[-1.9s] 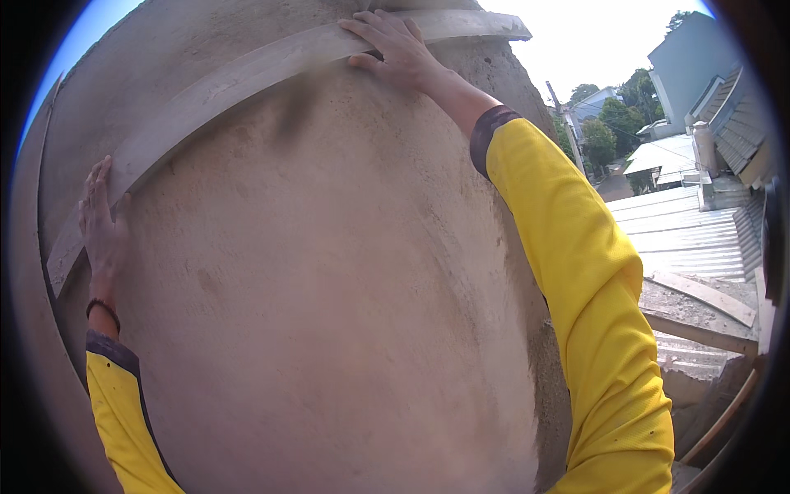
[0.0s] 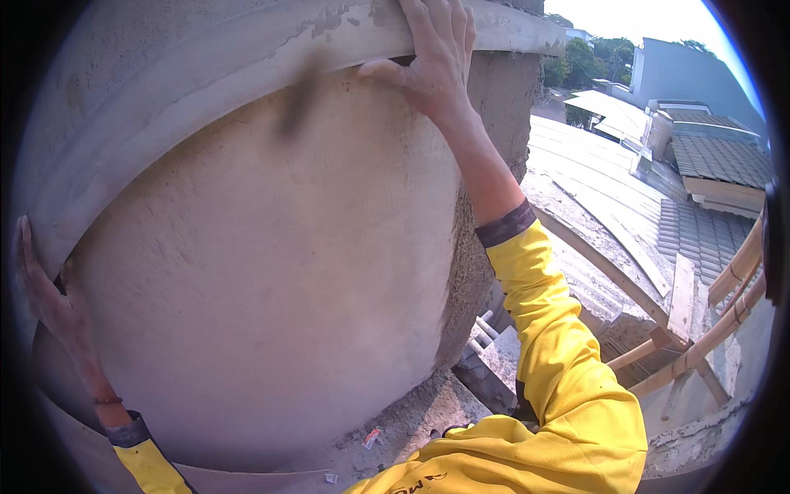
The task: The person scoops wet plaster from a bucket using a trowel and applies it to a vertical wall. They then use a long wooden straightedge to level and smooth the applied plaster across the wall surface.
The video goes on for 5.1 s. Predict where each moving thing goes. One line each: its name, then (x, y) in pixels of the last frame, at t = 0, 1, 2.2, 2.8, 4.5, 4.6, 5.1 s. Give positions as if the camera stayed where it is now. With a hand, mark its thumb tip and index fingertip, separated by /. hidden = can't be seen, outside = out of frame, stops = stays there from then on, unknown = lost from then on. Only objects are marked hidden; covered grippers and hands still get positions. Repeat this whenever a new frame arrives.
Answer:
long gray straightedge: (228, 68) (344, 274) (365, 228) (337, 151) (333, 307) (344, 323) (354, 296)
right hand: (355, 68)/outside (376, 280)/(380, 232) (411, 246)/(427, 172) (387, 176)/(408, 88) (367, 313)/(390, 283) (363, 332)/(382, 307) (388, 279)/(415, 248)

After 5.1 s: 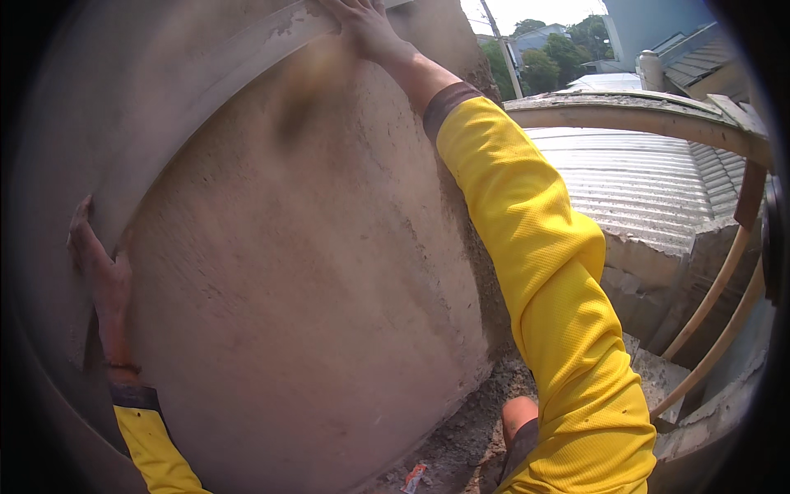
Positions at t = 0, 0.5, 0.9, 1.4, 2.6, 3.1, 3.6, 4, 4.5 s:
long gray straightedge: (235, 68) (296, 255) (273, 146) (313, 250) (324, 208) (385, 332) (297, 160) (375, 330) (320, 173)
left hand: (119, 240)/(89, 208) (205, 398)/(171, 385) (168, 315)/(131, 286) (217, 394)/(183, 377) (214, 355)/(180, 334) (289, 434)/(268, 428) (191, 335)/(155, 312) (257, 424)/(235, 410) (187, 338)/(153, 310)
right hand: (302, 82)/(308, 14) (331, 262)/(313, 183) (335, 139)/(341, 65) (353, 253)/(341, 180) (374, 211)/(374, 140) (405, 343)/(404, 290) (352, 175)/(357, 103) (395, 333)/(404, 280) (347, 189)/(368, 132)

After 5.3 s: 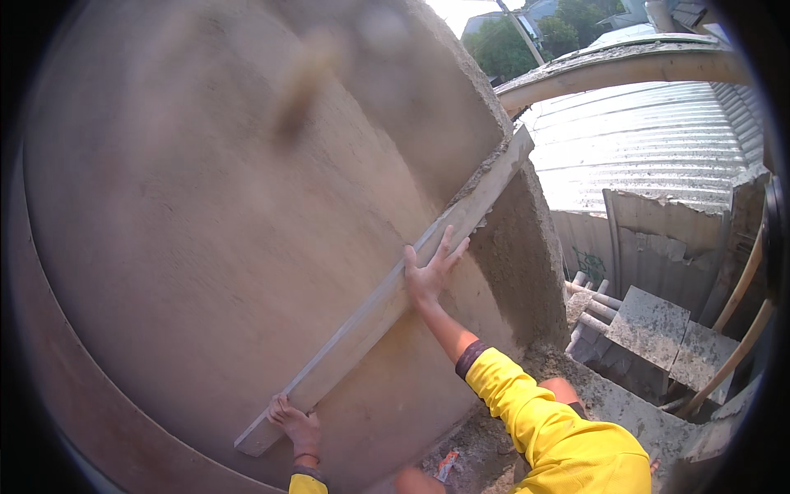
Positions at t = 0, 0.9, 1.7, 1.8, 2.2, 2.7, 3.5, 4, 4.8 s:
long gray straightedge: (385, 303) (186, 20) outside outside (144, 2) (136, 58) (393, 301) (386, 252) (424, 298)
left hand: (305, 407)/(279, 392) (108, 158)/(93, 130) (89, 98)/(77, 82) (89, 97)/(77, 82) (83, 106)/(71, 95) (97, 167)/(81, 152) (302, 412)/(274, 406) (307, 379)/(273, 371) (359, 417)/(329, 410)
right hand: (400, 245)/(452, 220) outside outside outside outside (189, 25)/outside (392, 270)/(417, 238) (402, 196)/(438, 170) (440, 266)/(456, 249)

